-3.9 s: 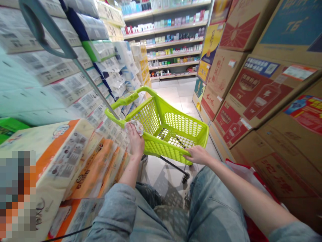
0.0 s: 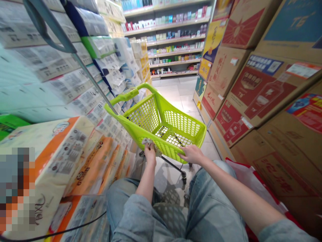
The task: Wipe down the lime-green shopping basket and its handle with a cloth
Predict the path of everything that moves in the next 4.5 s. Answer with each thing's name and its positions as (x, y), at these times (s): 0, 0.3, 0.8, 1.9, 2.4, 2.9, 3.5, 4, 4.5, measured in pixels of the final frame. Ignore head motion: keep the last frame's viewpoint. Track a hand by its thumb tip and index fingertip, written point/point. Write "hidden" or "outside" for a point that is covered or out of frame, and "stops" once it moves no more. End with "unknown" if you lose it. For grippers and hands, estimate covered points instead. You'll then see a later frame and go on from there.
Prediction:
whitish patterned cloth: (148, 144) (151, 145) (155, 148) (156, 147) (156, 147) (156, 147) (157, 147) (158, 151) (152, 148)
left hand: (152, 143)/(152, 141) (154, 144)/(153, 142) (158, 148)/(157, 147) stops

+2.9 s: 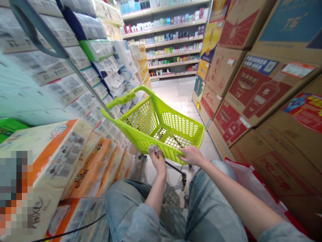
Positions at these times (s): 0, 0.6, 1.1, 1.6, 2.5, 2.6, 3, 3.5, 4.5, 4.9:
lime-green shopping basket cart with grey handle pole: (158, 128) (158, 128) (156, 128) (155, 130) (156, 130) (156, 130) (156, 130) (157, 129) (166, 127) (167, 127)
whitish patterned cloth: (155, 148) (155, 148) (156, 152) (150, 149) (139, 131) (147, 135) (136, 130) (140, 133) (156, 132) (146, 132)
right hand: (178, 155)/(182, 154) (178, 155)/(181, 154) (178, 156)/(181, 155) (177, 157)/(180, 156) (177, 157)/(181, 157) (177, 157)/(181, 157) (177, 157)/(182, 157) (178, 158)/(184, 157) (173, 143)/(177, 145) (175, 143)/(178, 145)

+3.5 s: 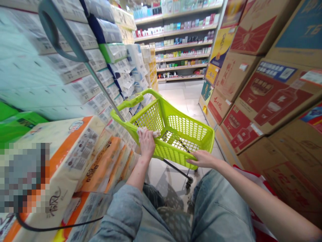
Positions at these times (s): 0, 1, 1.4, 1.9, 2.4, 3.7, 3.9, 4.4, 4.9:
lime-green shopping basket cart with grey handle pole: (166, 130) (175, 129) (176, 129) (175, 128) (174, 128) (175, 129) stops
whitish patterned cloth: (149, 133) (165, 133) (157, 133) (152, 134) (152, 135) (126, 123) (132, 124) (147, 123) (141, 123)
left hand: (151, 137)/(155, 134) (164, 142)/(168, 139) (155, 144)/(159, 141) (153, 147)/(154, 140) (154, 142)/(152, 138) (128, 127)/(126, 124) (133, 127)/(130, 124) (150, 130)/(148, 123) (143, 131)/(142, 124)
right hand: (187, 160)/(192, 160) (182, 145)/(185, 148) (184, 146)/(187, 148) (182, 145)/(186, 147) (181, 145)/(184, 148) (181, 146)/(185, 149) stops

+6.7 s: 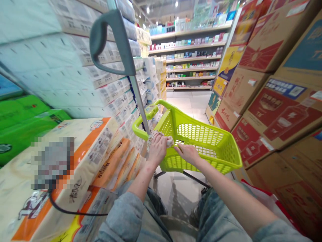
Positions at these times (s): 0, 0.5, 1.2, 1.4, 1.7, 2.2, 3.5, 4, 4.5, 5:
whitish patterned cloth: (162, 140) (162, 140) (144, 131) (148, 130) (146, 132) (146, 133) (148, 136) (148, 138) (149, 135) (149, 138)
left hand: (166, 142)/(168, 140) (161, 146)/(164, 146) (147, 136)/(150, 128) (153, 136)/(157, 133) (153, 135)/(154, 136) (153, 137)/(155, 131) (155, 142)/(150, 131) (154, 143)/(151, 134) (155, 140)/(152, 128) (154, 144)/(149, 132)
right hand: (175, 148)/(179, 151) (185, 147)/(188, 150) (186, 147)/(189, 150) (186, 148)/(189, 151) (186, 148)/(189, 151) (186, 148)/(189, 151) (174, 147)/(176, 148) stops

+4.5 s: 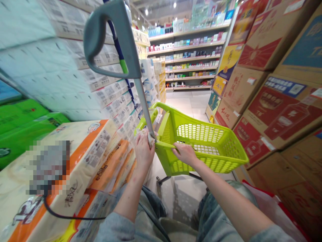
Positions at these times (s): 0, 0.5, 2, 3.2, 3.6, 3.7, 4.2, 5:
whitish patterned cloth: (146, 137) (146, 140) (157, 134) hidden (146, 106) (148, 114) (156, 130) (146, 116)
left hand: (152, 142)/(150, 130) (151, 146)/(147, 134) (149, 123)/(151, 122) unknown

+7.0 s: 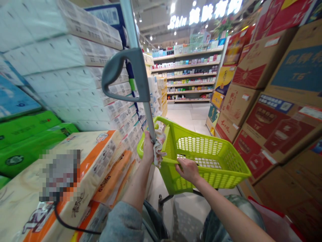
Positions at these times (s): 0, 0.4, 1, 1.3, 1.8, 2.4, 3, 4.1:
lime-green shopping basket cart with grey handle pole: (189, 155) (189, 156) (191, 153) (195, 152) (195, 152) (197, 151) stops
whitish patterned cloth: hidden hidden hidden (180, 150) (182, 152) (183, 148) (178, 156) (185, 167)
right hand: (177, 164)/(179, 165) (177, 165)/(180, 166) (186, 163)/(187, 164) (193, 161)/(194, 162) (193, 161)/(193, 161) (190, 162)/(187, 161) (194, 162)/(187, 159) (198, 163)/(192, 161)

